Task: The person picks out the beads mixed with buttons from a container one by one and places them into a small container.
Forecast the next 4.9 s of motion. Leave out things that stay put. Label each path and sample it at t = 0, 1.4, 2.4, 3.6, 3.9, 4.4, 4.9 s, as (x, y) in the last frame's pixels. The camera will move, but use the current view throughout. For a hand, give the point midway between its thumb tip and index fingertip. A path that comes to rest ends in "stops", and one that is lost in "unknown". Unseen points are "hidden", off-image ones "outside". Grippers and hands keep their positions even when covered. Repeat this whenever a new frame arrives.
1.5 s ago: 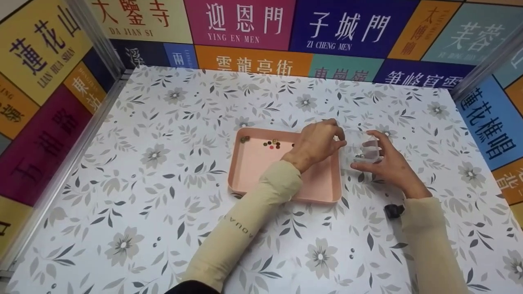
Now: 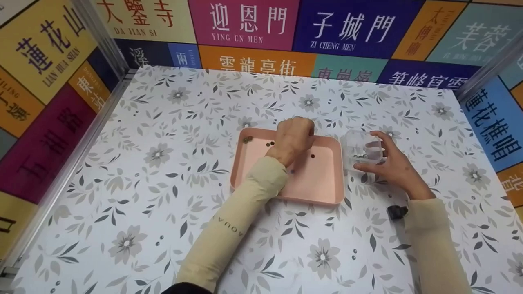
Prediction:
left hand: (317, 132) (281, 131) (336, 131) (356, 145) (354, 145) (339, 135) (303, 121)

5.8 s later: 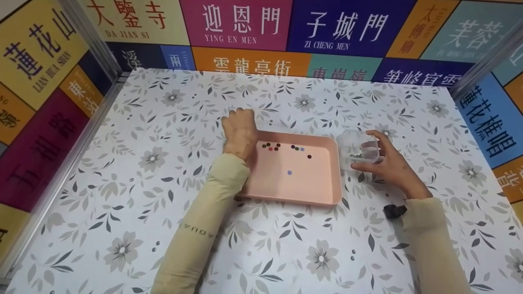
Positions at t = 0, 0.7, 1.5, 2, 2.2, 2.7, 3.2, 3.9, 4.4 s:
left hand: (253, 119) (248, 126) (273, 125) (305, 126) (316, 129) (338, 135) (349, 141) (328, 136) (283, 136)

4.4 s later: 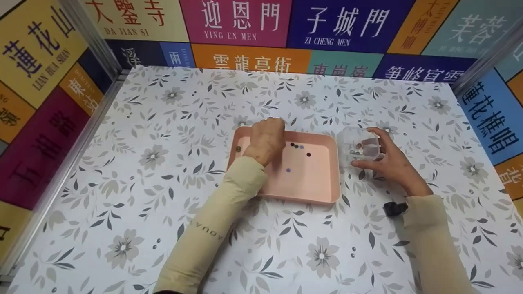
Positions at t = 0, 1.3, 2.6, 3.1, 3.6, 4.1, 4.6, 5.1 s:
left hand: (284, 133) (241, 127) (253, 130) (281, 122) (305, 127) (327, 133) (342, 136) (350, 141)

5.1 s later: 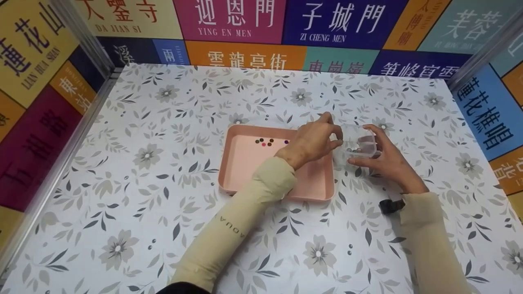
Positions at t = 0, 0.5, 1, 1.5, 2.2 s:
left hand: (347, 138) (352, 140) (333, 143) (326, 182) (325, 194)

